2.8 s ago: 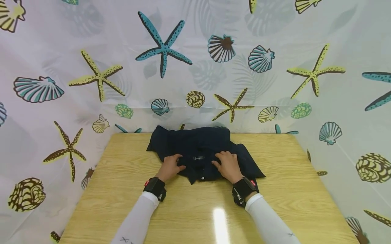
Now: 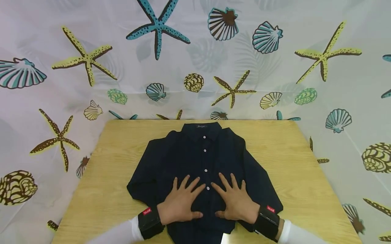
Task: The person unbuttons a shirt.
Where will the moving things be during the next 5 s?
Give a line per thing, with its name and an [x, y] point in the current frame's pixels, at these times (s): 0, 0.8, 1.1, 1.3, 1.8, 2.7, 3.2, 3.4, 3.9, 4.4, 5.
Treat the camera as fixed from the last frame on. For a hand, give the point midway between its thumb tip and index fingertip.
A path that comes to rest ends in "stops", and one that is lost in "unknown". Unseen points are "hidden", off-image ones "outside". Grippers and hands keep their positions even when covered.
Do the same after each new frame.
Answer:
navy button-up shirt: hidden [202, 174] [202, 174] [202, 175] [203, 175] [205, 173] [203, 174] [203, 175] [202, 180] [202, 184] [202, 187]

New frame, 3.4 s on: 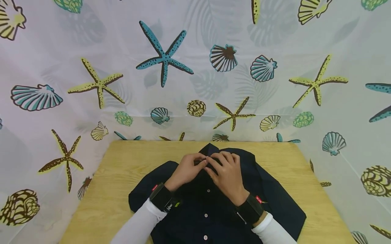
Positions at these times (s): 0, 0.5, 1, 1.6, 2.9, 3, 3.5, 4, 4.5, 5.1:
navy button-up shirt: [211, 199] [211, 205] [211, 209] [211, 212] [213, 208] [213, 207] [213, 206] [210, 208] [212, 208] [212, 210]
left hand: [209, 159] [206, 179] [207, 183] [208, 184] [205, 181] [202, 178] [212, 184] [207, 179] [210, 181] [212, 186]
right hand: [206, 161] [208, 179] [211, 181] [210, 185] [218, 175] [220, 170] [212, 166] [208, 180] [213, 181] [213, 187]

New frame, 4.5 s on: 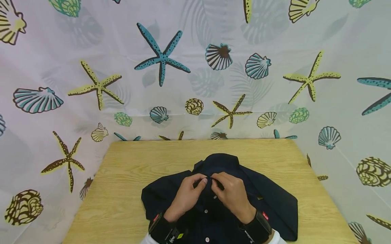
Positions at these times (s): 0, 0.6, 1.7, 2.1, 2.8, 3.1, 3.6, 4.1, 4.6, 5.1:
left hand: [210, 177] [211, 181] [210, 182] [209, 179] [210, 184] [212, 187] [211, 184] [211, 187] [210, 186] [210, 183]
right hand: [212, 176] [213, 182] [213, 182] [210, 184] [211, 184] [213, 185] [211, 185] [215, 189] [212, 187] [213, 183]

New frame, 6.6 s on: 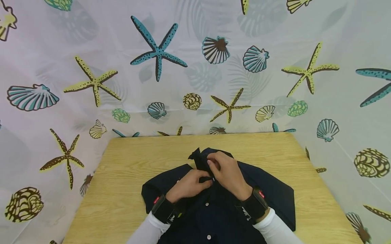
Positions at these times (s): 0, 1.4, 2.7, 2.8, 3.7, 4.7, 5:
left hand: [212, 180] [207, 173] [190, 169] [192, 171] [212, 171] stops
right hand: [208, 159] [209, 172] [225, 150] [223, 149] [207, 163] [212, 172] [215, 175]

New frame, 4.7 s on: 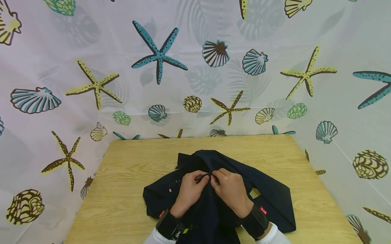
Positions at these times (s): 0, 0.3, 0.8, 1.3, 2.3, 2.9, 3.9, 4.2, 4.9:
left hand: [211, 173] [212, 175] [211, 175] [211, 174] [207, 172] [193, 177] [214, 168] [209, 169] [211, 172]
right hand: [213, 173] [216, 177] [213, 179] [214, 177] [212, 172] [224, 160] [215, 142] [209, 164] [213, 172]

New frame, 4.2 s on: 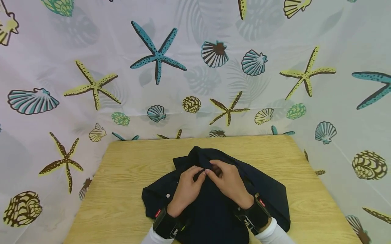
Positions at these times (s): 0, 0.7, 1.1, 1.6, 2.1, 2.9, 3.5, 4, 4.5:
left hand: [209, 170] [211, 173] [210, 177] [211, 179] [208, 176] [193, 167] [193, 182] [217, 192] [212, 182]
right hand: [209, 165] [212, 172] [213, 177] [214, 179] [211, 179] [230, 164] [229, 165] [218, 164] [211, 175]

